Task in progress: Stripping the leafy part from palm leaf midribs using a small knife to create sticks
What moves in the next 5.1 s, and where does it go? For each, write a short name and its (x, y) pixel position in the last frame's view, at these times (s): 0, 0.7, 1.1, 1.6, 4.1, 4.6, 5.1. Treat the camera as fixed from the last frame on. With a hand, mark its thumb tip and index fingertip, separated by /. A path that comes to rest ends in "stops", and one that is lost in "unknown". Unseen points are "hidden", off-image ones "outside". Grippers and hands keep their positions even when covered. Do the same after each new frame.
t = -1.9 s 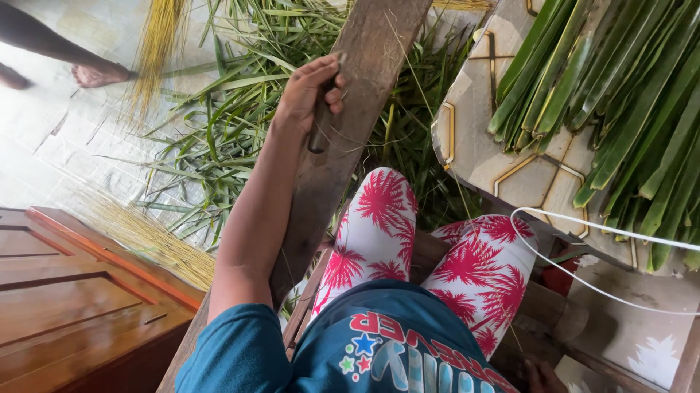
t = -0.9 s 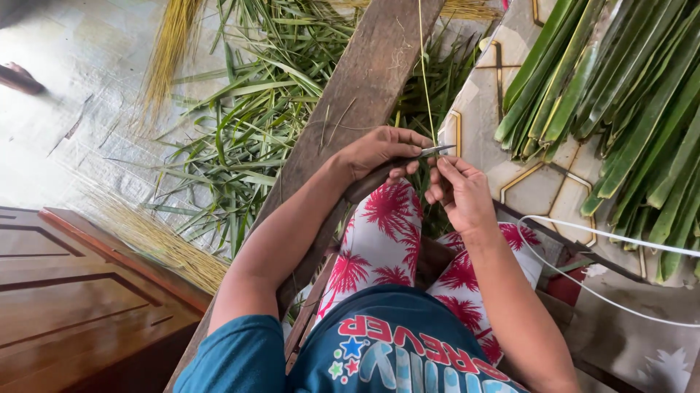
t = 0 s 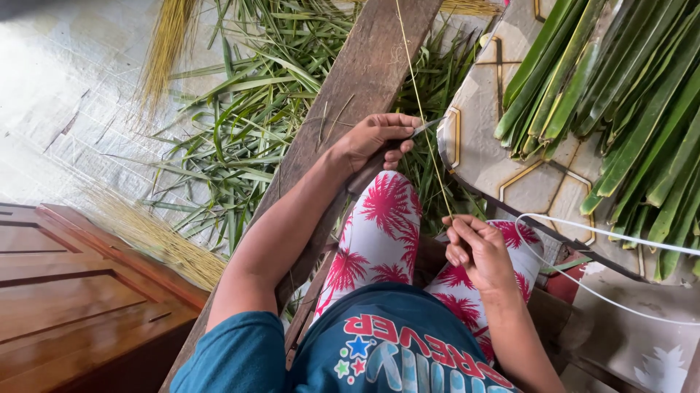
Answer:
small knife with dark handle: (394, 151) (384, 142) (373, 132) (365, 127) (332, 110) (372, 146) (381, 164)
thin palm midrib stick: (420, 111) (425, 142) (422, 151) (425, 168) (513, 344) (495, 304) (444, 262)
left hand: (411, 127)/(418, 122) (399, 115)/(407, 110) (385, 106)/(396, 99) (378, 98)/(387, 92) (346, 75)/(333, 46) (403, 127)/(411, 120) (401, 153)/(426, 146)
right hand: (457, 222)/(445, 217) (485, 284)/(472, 281) (499, 311)/(484, 307) (512, 337)/(497, 336) (529, 382)/(518, 371) (506, 322)/(503, 302) (457, 270)/(457, 253)

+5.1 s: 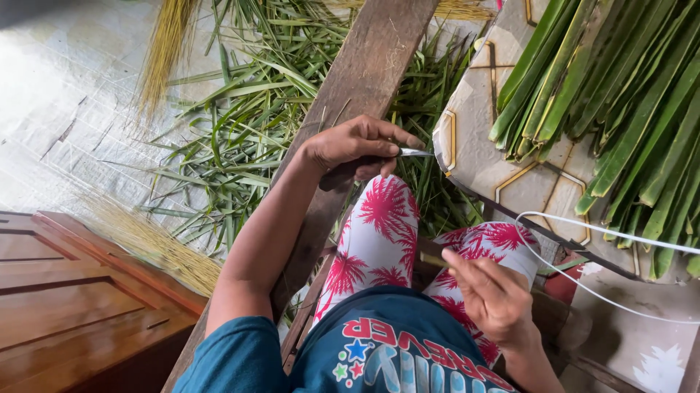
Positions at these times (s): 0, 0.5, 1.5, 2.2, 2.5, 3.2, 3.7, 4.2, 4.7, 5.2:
small knife with dark handle: (374, 164) (382, 188) (388, 164) (368, 143) (365, 142) (390, 168) (373, 146) (365, 154) (378, 160) (365, 143)
thin palm midrib stick: (437, 260) (439, 194) (431, 171) (418, 187) (422, 194) (441, 188) (427, 191) (435, 194) (435, 194) (431, 202)
left hand: (393, 152)/(417, 146) (406, 180)/(437, 169) (408, 144)/(420, 141) (387, 120)/(391, 118) (383, 118)/(389, 114) (411, 151)/(423, 144) (389, 122)/(395, 116) (388, 129)/(397, 120) (398, 138)/(407, 133) (382, 119)/(387, 112)
right hand: (451, 267)/(450, 251) (446, 213)/(436, 199) (442, 200)/(435, 192) (427, 215)/(419, 206) (433, 217)/(423, 209) (445, 195)/(433, 189) (434, 205)/(422, 200) (440, 211)/(431, 203) (443, 208)/(435, 197) (440, 221)/(430, 212)

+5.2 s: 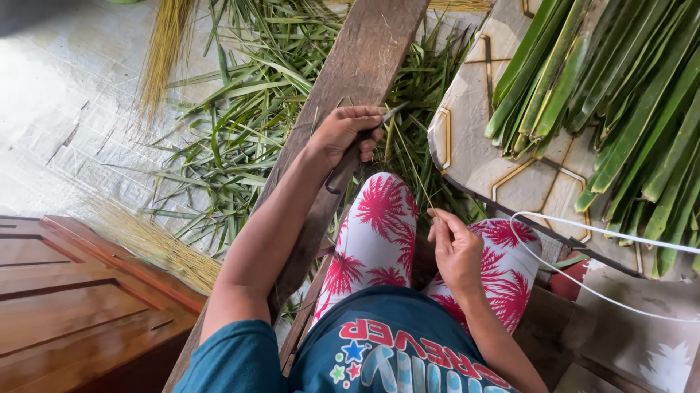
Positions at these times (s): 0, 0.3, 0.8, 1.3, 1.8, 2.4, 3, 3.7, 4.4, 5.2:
small knife with dark handle: (361, 142) (354, 147) (355, 154) (342, 167) (339, 164) (334, 159) (81, 215) (139, 263) (381, 153) (401, 160)
thin palm midrib stick: (428, 201) (438, 208) (442, 208) (440, 208) (437, 196) (385, 141) (78, 160) hidden hidden hidden
left hand: (377, 117)/(383, 110) (371, 118)/(379, 104) (384, 140)/(387, 112) (381, 154)/(366, 156) (407, 169)/(399, 179) (395, 152)/(400, 153) (89, 198)/(82, 204) (151, 237)/(148, 249) (411, 123)/(420, 132) (420, 141)/(424, 144)
right hand: (437, 219)/(427, 211) (445, 229)/(434, 222) (447, 226)/(436, 220) (445, 227)/(435, 220) (442, 214)/(432, 208) (441, 221)/(432, 214) (464, 254)/(456, 249) (451, 263)/(443, 257) (597, 279)/(591, 268) (600, 169)/(619, 175)

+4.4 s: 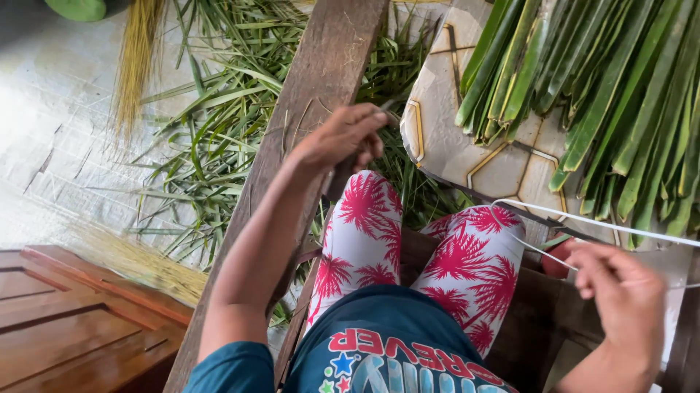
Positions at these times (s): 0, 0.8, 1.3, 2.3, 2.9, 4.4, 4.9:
small knife with dark handle: (355, 151) (379, 156) (380, 157) (379, 158) (379, 157) (367, 138) (365, 145)
green palm leaflet: hidden hidden (659, 95) (660, 87) (657, 78) (324, 89) (333, 91)
left hand: (382, 118)/(393, 127) (395, 136)/(400, 138) (396, 136)/(403, 139) (396, 138)/(403, 141) (396, 134)/(407, 136) (382, 107)/(388, 116) (385, 117)/(388, 128)
right hand: (580, 258)/(574, 247) (578, 147)/(597, 152) (655, 142)/(686, 133) (638, 135)/(665, 118) (628, 137)/(628, 115) (645, 90)/(622, 86) (495, 281)/(501, 241)

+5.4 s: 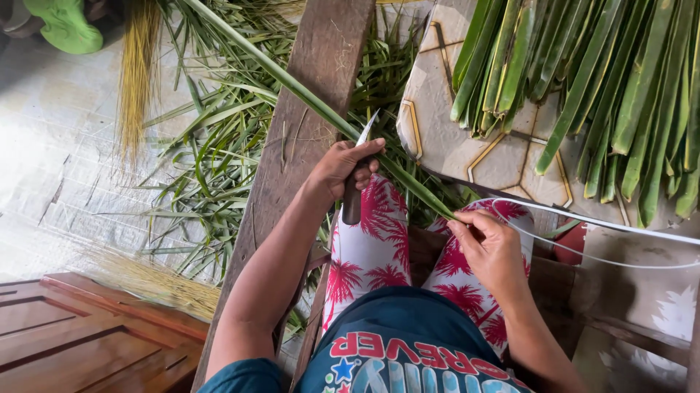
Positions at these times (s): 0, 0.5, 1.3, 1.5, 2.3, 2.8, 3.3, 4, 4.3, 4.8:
small knife with dark handle: (355, 168) (357, 166) (359, 167) (365, 174) (361, 172) (380, 243) (385, 249) stops
green palm leaflet: (326, 112) (352, 114) (347, 111) (349, 110) (348, 111) (349, 106) (347, 104) (347, 104) (362, 104) (368, 108)
left hand: (382, 140)/(375, 154) (382, 138)/(373, 150) (383, 139)/(375, 150) (388, 149)/(382, 155) (384, 149)/(377, 154) (400, 213)/(405, 201) (400, 222)/(409, 204) (401, 217)/(412, 209) stops
right hand: (454, 222)/(453, 216) (441, 224)/(440, 230) (444, 213)/(441, 218) (444, 210)/(442, 214) (437, 209)/(433, 210) (443, 203)/(439, 204) (437, 208)/(436, 205) (419, 215)/(419, 213) (418, 217)/(416, 216) (414, 226)/(422, 218)

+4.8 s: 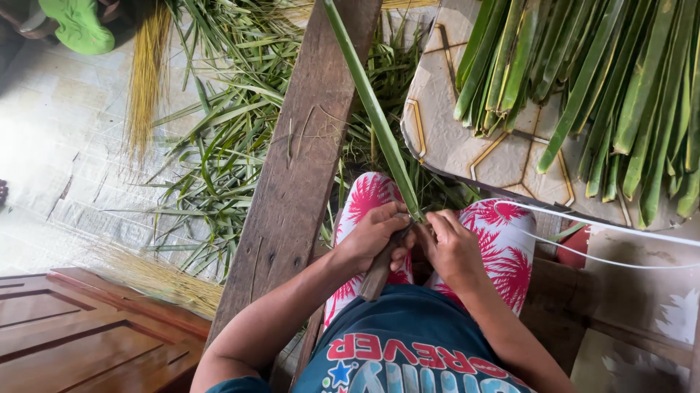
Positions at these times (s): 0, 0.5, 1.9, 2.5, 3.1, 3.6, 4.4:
small knife with dark handle: (387, 253) (387, 249) (354, 159) (348, 161) (327, 155) stops
green palm leaflet: (372, 109) (343, 112) (323, 70) (331, 71) (336, 102) (344, 112) (368, 140)
left hand: (407, 218)/(414, 212) (405, 216)/(409, 213) (363, 128)/(370, 125) (364, 129)/(368, 124) (335, 114)/(339, 111) (336, 118)/(340, 114) (336, 120)/(345, 115)
right hand: (417, 227)/(425, 219) (425, 226)/(425, 230) (383, 158)/(399, 152) (386, 144)/(394, 156) (402, 202)/(405, 202) (419, 229)/(421, 241) (458, 284)/(453, 276)

